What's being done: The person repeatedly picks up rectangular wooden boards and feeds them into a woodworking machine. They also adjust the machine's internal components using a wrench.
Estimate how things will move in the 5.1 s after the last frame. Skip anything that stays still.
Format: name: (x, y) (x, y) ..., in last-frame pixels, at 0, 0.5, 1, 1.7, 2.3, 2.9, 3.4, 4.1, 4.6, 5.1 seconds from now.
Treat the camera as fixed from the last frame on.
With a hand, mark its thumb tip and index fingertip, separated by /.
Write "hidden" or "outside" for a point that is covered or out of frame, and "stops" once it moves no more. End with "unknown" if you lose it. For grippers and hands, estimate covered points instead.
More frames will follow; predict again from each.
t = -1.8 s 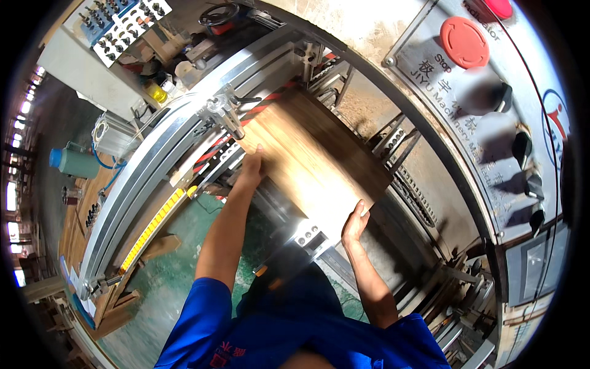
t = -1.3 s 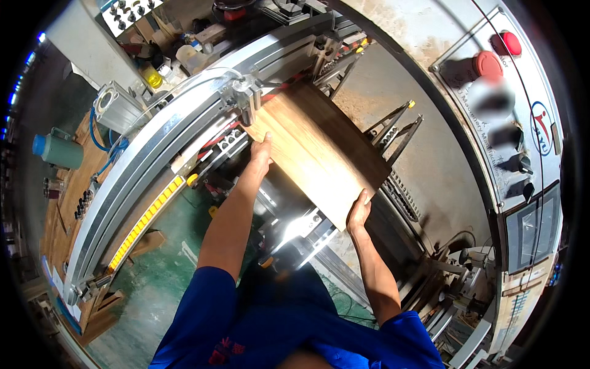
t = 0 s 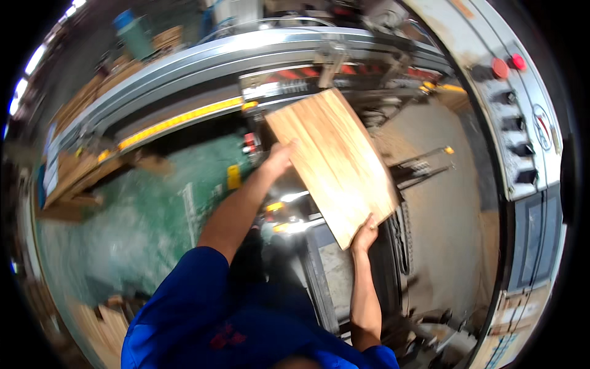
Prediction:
rectangular wooden board: (334, 166) (242, 270) (182, 367) outside outside outside outside outside outside outside
left hand: (297, 140)/(299, 141) (208, 293)/(209, 284) outside outside outside outside outside outside outside outside
right hand: (373, 215)/(365, 217) (318, 257)/(324, 252) (179, 334)/(185, 325) outside/(169, 365) outside outside outside outside outside outside

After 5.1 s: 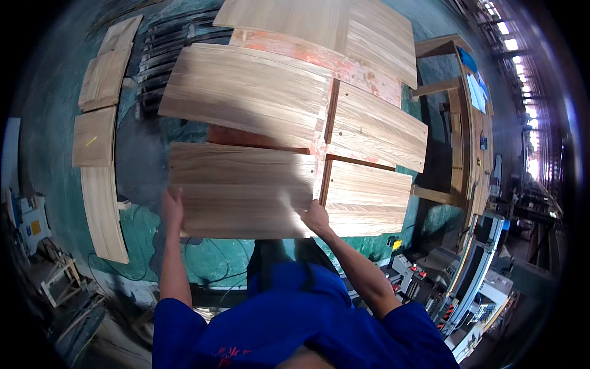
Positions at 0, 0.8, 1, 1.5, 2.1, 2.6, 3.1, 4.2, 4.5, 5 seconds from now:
sliding drill carriage with support rails: hidden (385, 313) (385, 313) (385, 313) (385, 313) (379, 322) (376, 323) (372, 330) (371, 336) (371, 336)
left hand: (182, 188)/(167, 184) (177, 193)/(166, 190) (201, 216)/(195, 208) (337, 232)/(336, 228) (439, 256)/(438, 255) (455, 294)/(456, 290) (466, 310)/(468, 308) (440, 305)/(440, 304) (430, 300)/(431, 295) (432, 291)/(433, 289)
right hand: (297, 208)/(314, 208) (297, 212)/(302, 209) (302, 219)/(306, 217) (379, 266)/(381, 265) (426, 302)/(425, 304) (423, 304)/(419, 307) (418, 302)/(415, 305) (420, 312)/(417, 313) (428, 317)/(427, 316) (431, 311)/(431, 312)

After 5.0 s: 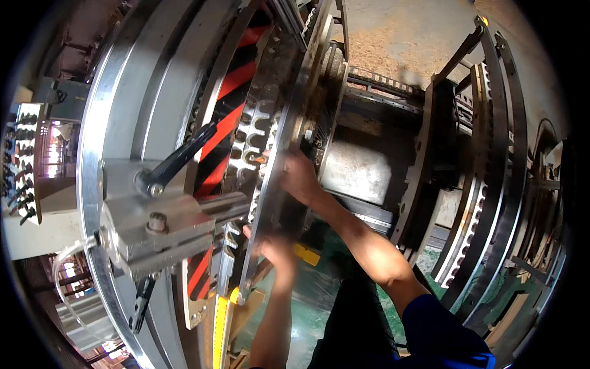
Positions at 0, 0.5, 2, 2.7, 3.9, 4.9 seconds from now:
orange drill bit: (258, 160) (256, 164) hidden (310, 136) hidden (20, 195)
left hand: (269, 231)/(260, 225) (261, 231)/(243, 228) (255, 228)/(247, 226) (262, 229)/(250, 224) outside (141, 367)/outside
right hand: (272, 170)/(267, 158) (264, 182)/(259, 165) (281, 105)/(281, 93) (313, 131)/(313, 126) unknown

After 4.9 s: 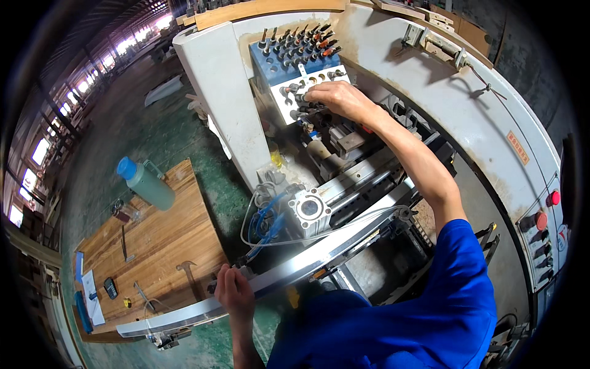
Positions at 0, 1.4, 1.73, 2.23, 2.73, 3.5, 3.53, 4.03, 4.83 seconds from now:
dark steel drill bit: hidden (337, 51) (350, 44) (346, 44) (323, 263) (393, 248) (393, 241) (391, 199) (391, 197)
left hand: (236, 271)/(236, 273) (239, 271)/(239, 277) (237, 272)/(238, 277) (241, 271)/(243, 273) (290, 297)/(281, 287) (334, 315)/(333, 321) (336, 314)/(334, 319) (338, 302)/(335, 307) (341, 276)/(340, 281)
right hand: (325, 101)/(312, 96) (343, 57)/(345, 50) (346, 45)/(349, 44) (338, 45)/(343, 44) (321, 268)/(317, 258) (389, 256)/(391, 256) (389, 248)/(391, 248) (392, 205)/(391, 202) (387, 200)/(387, 200)

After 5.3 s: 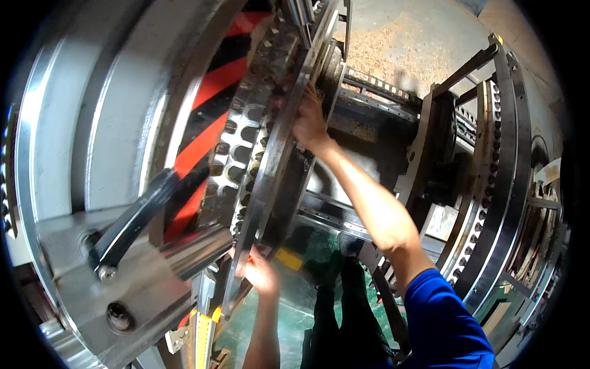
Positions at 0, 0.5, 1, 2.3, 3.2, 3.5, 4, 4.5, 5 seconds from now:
dark steel drill bit: (278, 90) (269, 83) hidden hidden hidden hidden hidden hidden hidden
orange drill bit with steel shank: (242, 258) (219, 243) (261, 266) (256, 164) (231, 164) (236, 165) (235, 166) (236, 145) hidden
left hand: (247, 243)/(248, 240) (236, 247)/(230, 238) (260, 250)/(267, 251) (245, 231)/(229, 225) (242, 247)/(236, 234) (238, 247)/(230, 235) (241, 247)/(234, 238) (248, 223)/(235, 220) (235, 216)/(229, 210)
right hand: (278, 102)/(276, 92) (283, 100)/(275, 93) (292, 202)/(292, 198) (259, 179)/(251, 168) (252, 182)/(245, 166) (254, 178)/(243, 165) (252, 179)/(242, 167) (263, 164)/(261, 160) (245, 149)/(232, 141)

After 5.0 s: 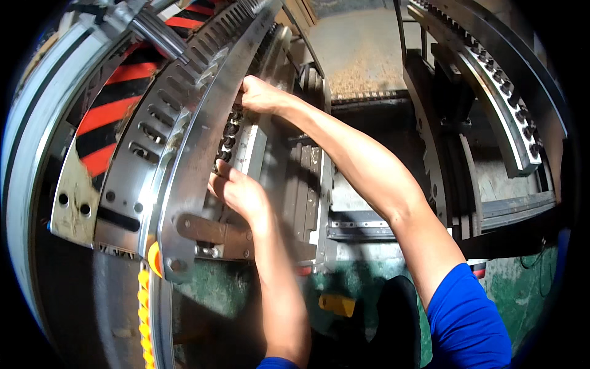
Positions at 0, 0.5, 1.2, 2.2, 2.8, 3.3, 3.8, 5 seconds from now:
left hand: (223, 163)/(221, 167) (225, 153)/(218, 156) (224, 159)/(217, 162) (253, 159)/(239, 160) (239, 247)/(252, 227) (239, 248)/(255, 225) (241, 250)/(256, 229) (236, 252)/(253, 225)
right hand: (231, 99)/(220, 98) (229, 98)/(235, 91) (236, 93)/(229, 93) (237, 84)/(238, 82) (322, 287)/(329, 288) (300, 269)/(299, 271) stops

